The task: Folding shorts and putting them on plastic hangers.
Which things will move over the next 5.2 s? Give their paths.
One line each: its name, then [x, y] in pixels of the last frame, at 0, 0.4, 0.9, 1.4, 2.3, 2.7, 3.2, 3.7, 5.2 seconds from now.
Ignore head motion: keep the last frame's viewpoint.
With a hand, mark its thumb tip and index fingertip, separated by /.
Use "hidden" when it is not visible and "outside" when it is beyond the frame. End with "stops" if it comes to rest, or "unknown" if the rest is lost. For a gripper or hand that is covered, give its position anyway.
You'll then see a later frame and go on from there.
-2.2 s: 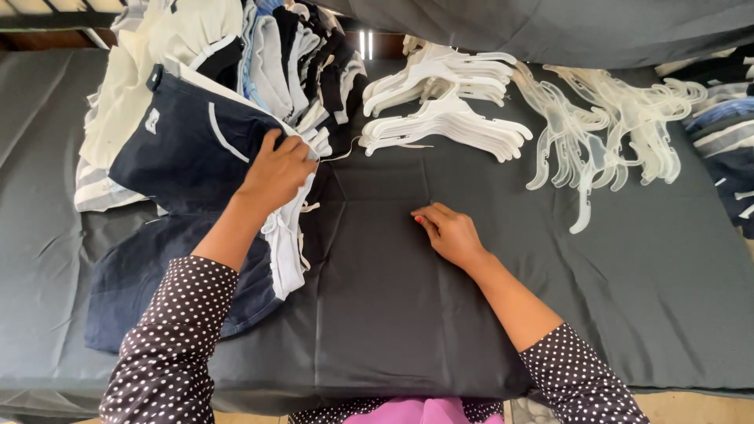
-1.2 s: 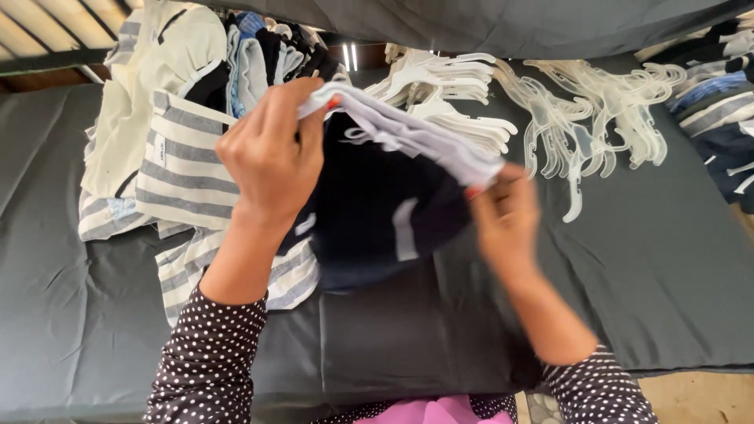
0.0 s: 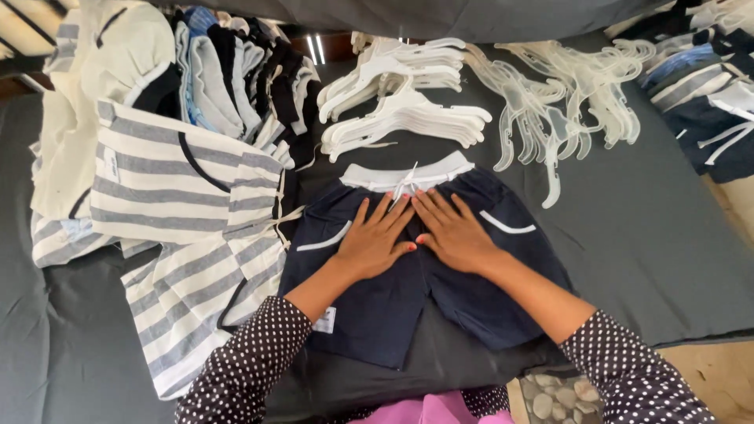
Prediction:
navy shorts with white waistband: [422, 261] [425, 255] [423, 252] [424, 255] [420, 251] [423, 251] [426, 247] [424, 246] [415, 251]
left hand: [415, 248]/[413, 207] [374, 234]/[374, 202] [424, 289]/[420, 241] [386, 294]/[386, 253] [415, 347]/[423, 289] [383, 314]/[385, 273] [411, 282]/[402, 234] [384, 249]/[374, 212] [421, 237]/[408, 191]
right hand: [416, 237]/[415, 201] [450, 226]/[447, 195] [435, 267]/[443, 223] [471, 273]/[470, 232] [478, 289]/[447, 276] [471, 290]/[465, 251] [440, 259]/[447, 217] [477, 224]/[482, 191] [507, 253]/[507, 220]

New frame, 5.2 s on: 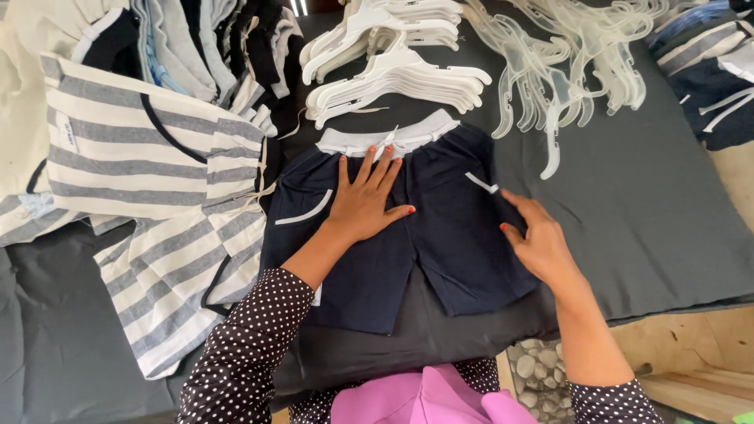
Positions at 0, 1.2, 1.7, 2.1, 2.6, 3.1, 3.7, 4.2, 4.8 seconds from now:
navy shorts with white waistband: [406, 224] [397, 226] [391, 224] [398, 228] [395, 223] [399, 223] [402, 224] [401, 218] [391, 215]
left hand: [413, 209]/[400, 159] [336, 144]/[355, 158] [345, 182]/[337, 138] [377, 193]/[382, 165] [375, 186]/[379, 161] [386, 203]/[382, 164] [386, 201]/[380, 163] [410, 193]/[386, 155] [365, 212]/[373, 170]
right hand: [501, 226]/[503, 192] [393, 251]/[373, 203] [389, 195]/[391, 158] [393, 192]/[394, 156] [372, 319]/[369, 288] [409, 233]/[415, 188] [409, 173]/[428, 134] [431, 168]/[427, 149] [462, 177]/[458, 119]

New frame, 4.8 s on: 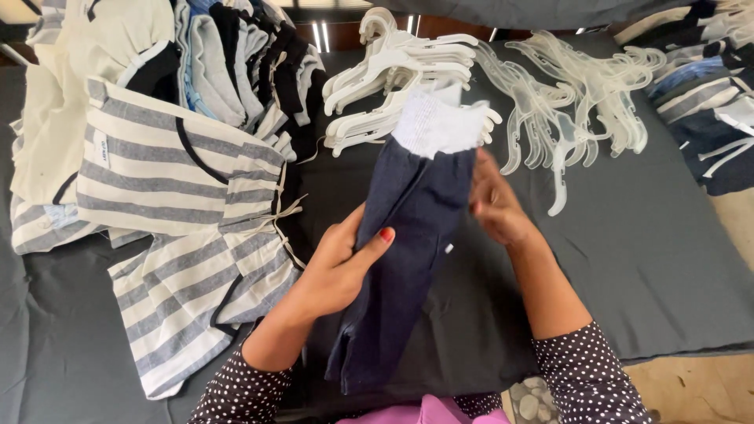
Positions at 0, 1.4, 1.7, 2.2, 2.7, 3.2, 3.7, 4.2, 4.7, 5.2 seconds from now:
navy shorts with white waistband: [406, 236] [422, 240] [420, 238] [421, 238] [423, 235] [419, 236] [425, 235] [411, 234] [419, 240] [423, 245]
left hand: [384, 230]/[393, 192] [397, 216]/[393, 188] [401, 229]/[397, 193] [403, 235]/[406, 202] [416, 256]/[401, 202] [414, 256]/[400, 202] [411, 246]/[414, 214] [422, 233]/[416, 204] [379, 217]/[376, 183] [348, 218]/[334, 180]
right hand: [474, 203]/[470, 150] [394, 278]/[389, 224] [395, 345]/[366, 300] [440, 260]/[452, 219] [423, 196]/[433, 165] [417, 303]/[416, 253] [468, 247]/[491, 205] [430, 259]/[436, 203] [423, 269]/[419, 232] [481, 231]/[479, 213]

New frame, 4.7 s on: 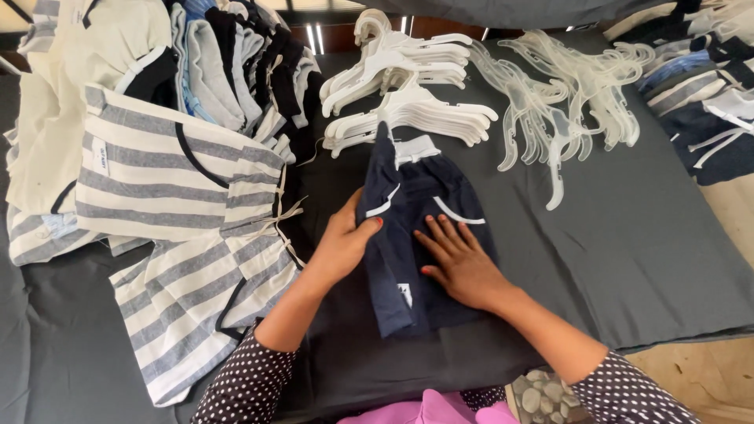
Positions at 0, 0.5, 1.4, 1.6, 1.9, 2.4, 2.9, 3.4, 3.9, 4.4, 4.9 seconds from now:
left hand: [379, 220]/[375, 186] [347, 221]/[332, 184] [416, 288]/[410, 248] [403, 312]/[407, 272] [374, 286]/[364, 246] [419, 226]/[407, 188] [381, 215]/[359, 183] [367, 189]/[351, 157] [364, 173]/[347, 154] [366, 182]/[365, 167] [365, 179]/[372, 166]
right hand: [423, 270]/[418, 234] [479, 231]/[477, 213] [421, 269]/[423, 232] [442, 285]/[440, 244] [476, 255]/[487, 222] [415, 212]/[418, 180] [439, 200]/[451, 173] [436, 204]/[449, 175] [420, 229]/[421, 196] [458, 180]/[458, 170] [534, 163]/[560, 145]

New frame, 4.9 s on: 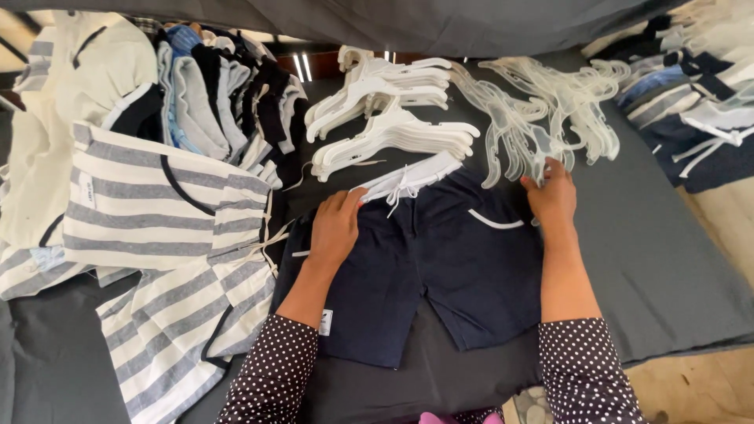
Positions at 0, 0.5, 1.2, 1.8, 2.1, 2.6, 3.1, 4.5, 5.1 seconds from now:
navy shorts with white waistband: [416, 261] [418, 262] [417, 262] [417, 262] [417, 266] [419, 272] [415, 277] [422, 287] [420, 280]
translucent plastic hanger: [542, 146] [555, 140] [542, 141] [528, 119] [520, 131] [560, 125] [546, 155] [497, 183] [505, 165]
left hand: [359, 205]/[365, 192] [361, 206]/[360, 203] [366, 212]/[361, 207] [365, 212]/[365, 209] [364, 213]/[364, 211] [367, 211]/[378, 213] [381, 214]/[394, 219] [376, 221]/[386, 235] [354, 209]/[348, 213]
right hand: [524, 182]/[548, 163] [538, 173]/[560, 153] [545, 147]/[563, 148] [534, 120]/[551, 124] [512, 129]/[531, 134] [573, 123]/[566, 127] [531, 157]/[530, 145] [501, 180]/[511, 165] [519, 167]/[523, 156]

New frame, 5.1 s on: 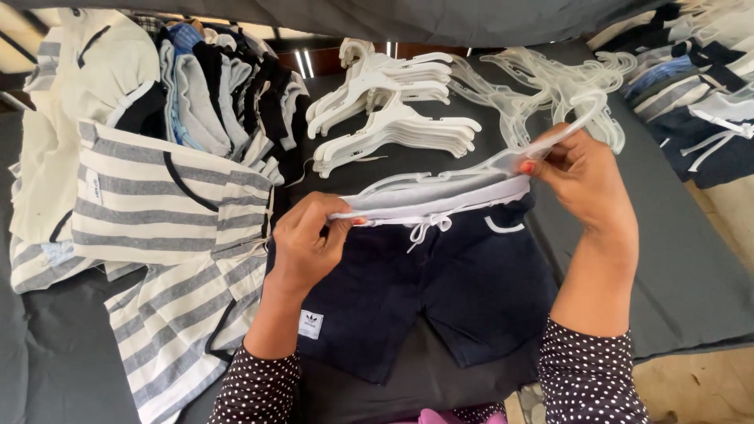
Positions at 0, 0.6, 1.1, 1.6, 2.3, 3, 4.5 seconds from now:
navy shorts with white waistband: [418, 280] [419, 282] [421, 286] [420, 287] [418, 287] [419, 288] [432, 247]
translucent plastic hanger: [507, 163] [485, 182] [427, 207] [451, 192] [468, 187] [457, 185] [461, 123]
left hand: [352, 209]/[346, 213] [363, 213]/[355, 212] [383, 222]/[376, 217] [379, 226]/[379, 210] [373, 225]/[365, 209] [371, 230]/[359, 206] [336, 221]/[318, 191]
right hand: [522, 164]/[525, 153] [497, 187]/[498, 173] [430, 206]/[440, 195] [456, 195]/[464, 181] [478, 187]/[478, 162] [469, 185]/[476, 184] [523, 154]/[533, 154]

